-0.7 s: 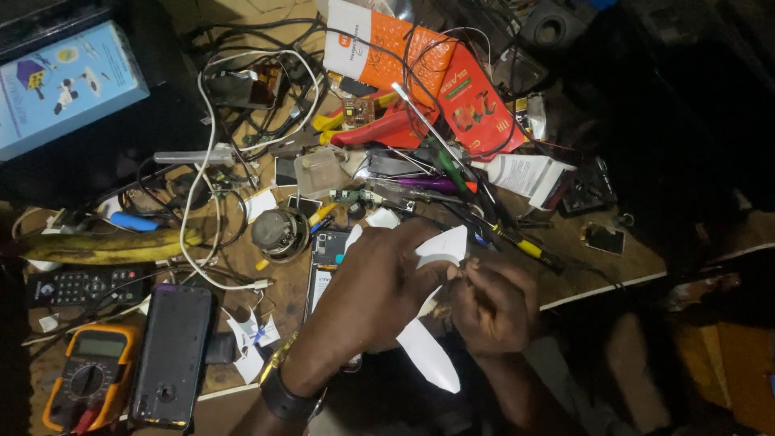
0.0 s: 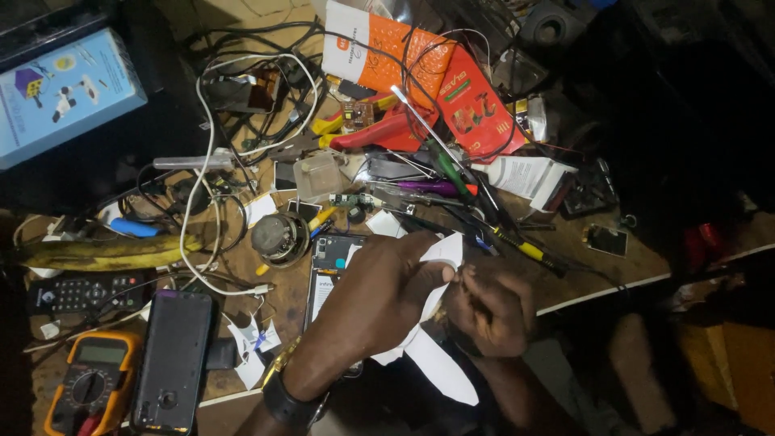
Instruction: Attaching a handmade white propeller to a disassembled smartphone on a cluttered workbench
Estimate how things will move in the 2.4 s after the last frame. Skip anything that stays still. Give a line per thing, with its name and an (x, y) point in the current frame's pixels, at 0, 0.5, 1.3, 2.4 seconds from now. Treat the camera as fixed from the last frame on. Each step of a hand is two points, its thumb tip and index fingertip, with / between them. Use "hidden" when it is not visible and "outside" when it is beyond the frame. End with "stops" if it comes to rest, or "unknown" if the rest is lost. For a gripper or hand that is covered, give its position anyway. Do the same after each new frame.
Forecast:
left hand: (455, 261)/(417, 281) (450, 266)/(412, 285) (451, 272)/(422, 286) (452, 274)/(433, 288)
right hand: (462, 280)/(472, 272) (468, 272)/(462, 308) (470, 286)/(474, 280) (459, 298)/(467, 282)

